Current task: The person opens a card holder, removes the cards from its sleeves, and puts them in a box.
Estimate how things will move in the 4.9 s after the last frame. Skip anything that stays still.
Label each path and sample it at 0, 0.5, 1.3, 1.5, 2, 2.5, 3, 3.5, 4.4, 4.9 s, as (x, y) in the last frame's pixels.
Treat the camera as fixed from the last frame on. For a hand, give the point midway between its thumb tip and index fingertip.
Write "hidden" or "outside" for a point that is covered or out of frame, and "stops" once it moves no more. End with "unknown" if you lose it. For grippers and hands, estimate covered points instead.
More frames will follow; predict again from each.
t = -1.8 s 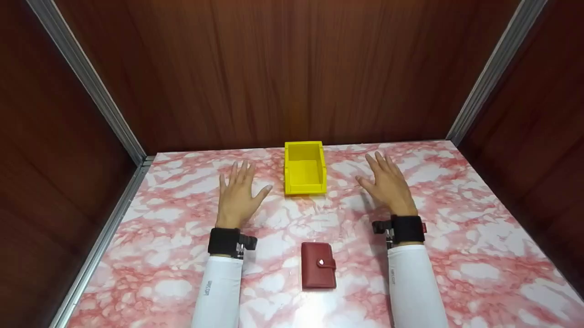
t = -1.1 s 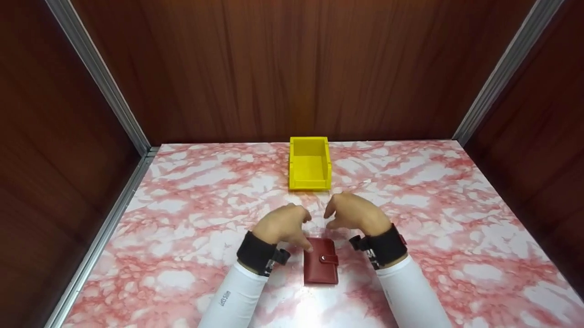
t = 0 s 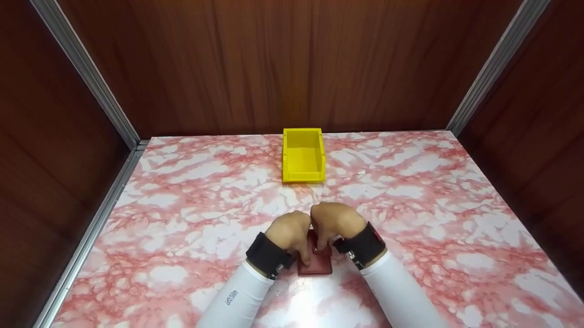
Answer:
red leather card holder: (315, 253) (309, 241) (309, 241) (309, 240) (308, 228) (308, 222) stops
left hand: (311, 249) (304, 237) (310, 240) (310, 240) (310, 228) (305, 215) (299, 211) stops
right hand: (326, 240) (323, 227) (317, 234) (316, 234) (318, 222) (317, 209) (313, 213) stops

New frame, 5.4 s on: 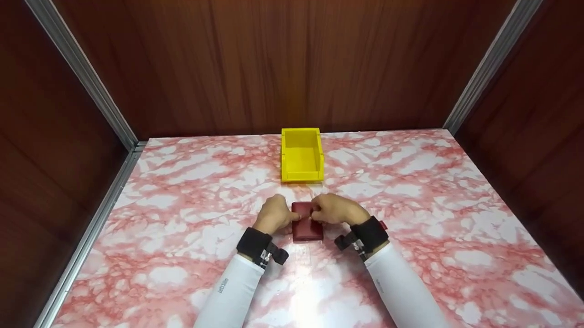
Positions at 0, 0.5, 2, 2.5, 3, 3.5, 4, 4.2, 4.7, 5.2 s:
red leather card holder: (308, 221) (307, 221) (318, 226) (314, 225) (312, 225) (302, 224) (293, 222) stops
left hand: (300, 214) (300, 215) (318, 205) (317, 204) (319, 207) (297, 203) (271, 211) (270, 213) (270, 213) (275, 214)
right hand: (320, 214) (345, 213) (338, 218) stops

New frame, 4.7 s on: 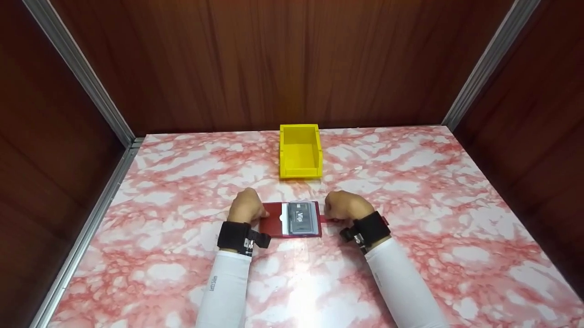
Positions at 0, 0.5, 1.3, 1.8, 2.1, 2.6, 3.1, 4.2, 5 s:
left hand: (268, 210) (273, 210) (275, 210) (277, 210) (280, 208) (289, 209) stops
right hand: (337, 214) (338, 214) (336, 214) (334, 215) (330, 210) (316, 212) (316, 214) (312, 214) (311, 214)

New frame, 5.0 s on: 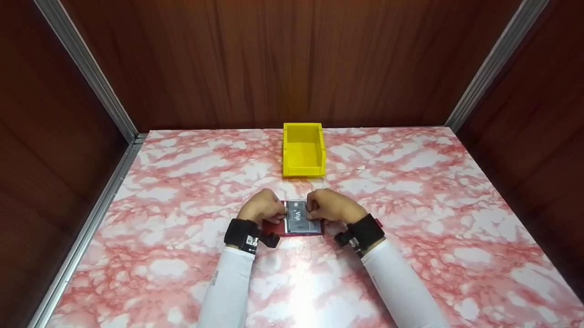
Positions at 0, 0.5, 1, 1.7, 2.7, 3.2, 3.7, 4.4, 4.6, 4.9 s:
black VIP card: (297, 216) (293, 216) (293, 216) (293, 216) (290, 215) (285, 215) (281, 215) (274, 211) stops
left hand: (291, 211) (286, 210) (291, 208) (290, 208) (286, 207) (281, 207) (278, 207) (272, 203) stops

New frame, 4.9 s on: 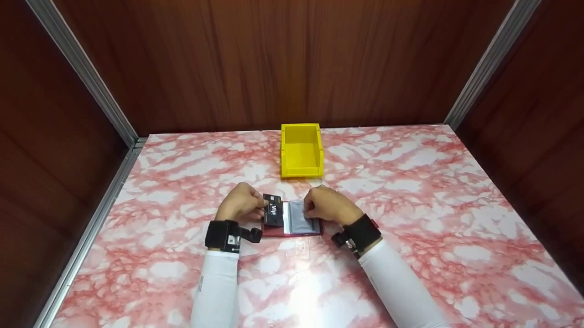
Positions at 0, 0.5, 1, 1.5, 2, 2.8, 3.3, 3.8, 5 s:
black VIP card: (273, 210) (273, 209) (266, 203) (260, 181) (285, 150) (306, 160) (307, 163) (300, 164) (300, 164)
left hand: (270, 201) (269, 201) (263, 193) (262, 168) (291, 137) (312, 151) (310, 152) (299, 155) (284, 213)

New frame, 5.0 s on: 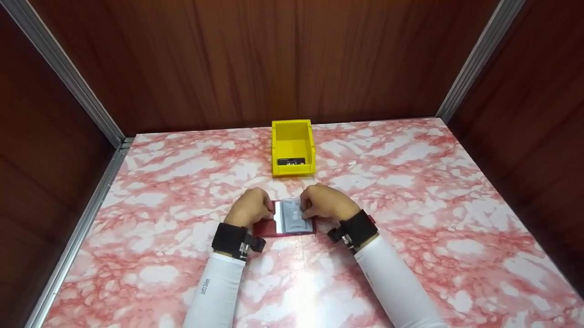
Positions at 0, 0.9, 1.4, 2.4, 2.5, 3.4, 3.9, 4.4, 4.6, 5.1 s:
left hand: (276, 212) (276, 212) (275, 211) (261, 204) (263, 201) (286, 207) stops
right hand: (308, 212) (298, 210) (288, 211) (283, 215) (289, 209) (308, 212) (307, 213) stops

